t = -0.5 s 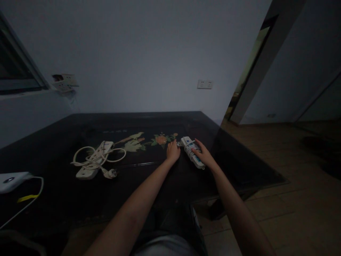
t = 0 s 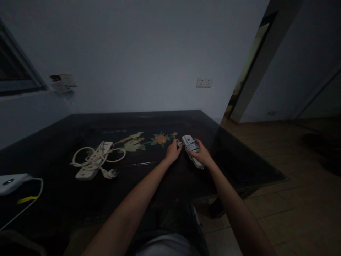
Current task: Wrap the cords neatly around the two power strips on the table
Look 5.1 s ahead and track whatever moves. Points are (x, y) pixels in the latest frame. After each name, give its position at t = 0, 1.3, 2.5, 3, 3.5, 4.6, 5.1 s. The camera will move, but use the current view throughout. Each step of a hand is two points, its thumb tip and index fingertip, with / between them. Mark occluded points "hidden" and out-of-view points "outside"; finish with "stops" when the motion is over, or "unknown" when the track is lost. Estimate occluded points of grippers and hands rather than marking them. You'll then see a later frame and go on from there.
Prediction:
left hand: (181, 147)/(181, 142) (183, 142)/(182, 138) (189, 142)/(188, 138) (189, 141)/(191, 135) (188, 141)/(188, 137) (195, 144)/(192, 134) (194, 142)/(187, 133)

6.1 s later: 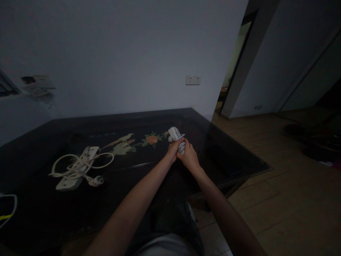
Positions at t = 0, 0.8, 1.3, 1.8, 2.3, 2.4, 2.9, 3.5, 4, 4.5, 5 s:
left hand: (184, 138)/(182, 138) (181, 137)/(181, 138) (175, 136)/(175, 136) (179, 148)/(180, 142) (177, 152)/(180, 144) (177, 152)/(179, 144) (176, 152)/(176, 144) (175, 152)/(176, 148) (176, 152)/(177, 148) (174, 152)/(175, 147) (177, 152)/(175, 149)

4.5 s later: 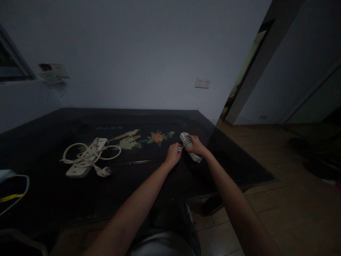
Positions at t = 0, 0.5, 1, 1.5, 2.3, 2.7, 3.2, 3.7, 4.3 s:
cream power strip with cream cord: (88, 157) (88, 157) (88, 157) (88, 157) (88, 157) (88, 157) (88, 157) (96, 156) (141, 159)
left hand: (180, 151)/(182, 147) (183, 152)/(182, 149) (183, 157)/(187, 151) (184, 157)/(186, 148) (185, 149)/(184, 139) (153, 134)/(156, 130) (73, 147)/(71, 144) (92, 153)/(86, 144) (135, 160)/(133, 146)
right hand: (186, 150)/(187, 136) (185, 148)/(189, 136) (189, 141)/(190, 136) (189, 140)/(190, 136) (198, 136)/(196, 134) (200, 135)/(197, 133) (144, 151)/(140, 150) (106, 176)/(112, 153) (160, 168)/(149, 160)

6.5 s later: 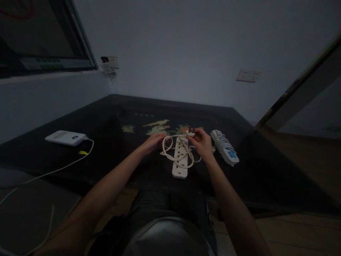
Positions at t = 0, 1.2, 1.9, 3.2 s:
left hand: (168, 137)/(170, 139) (171, 143)/(175, 136) (149, 120)/(150, 118) (154, 127)/(153, 128)
right hand: (187, 137)/(190, 133) (176, 144)/(177, 141) (173, 155)/(172, 158) (191, 140)/(190, 143)

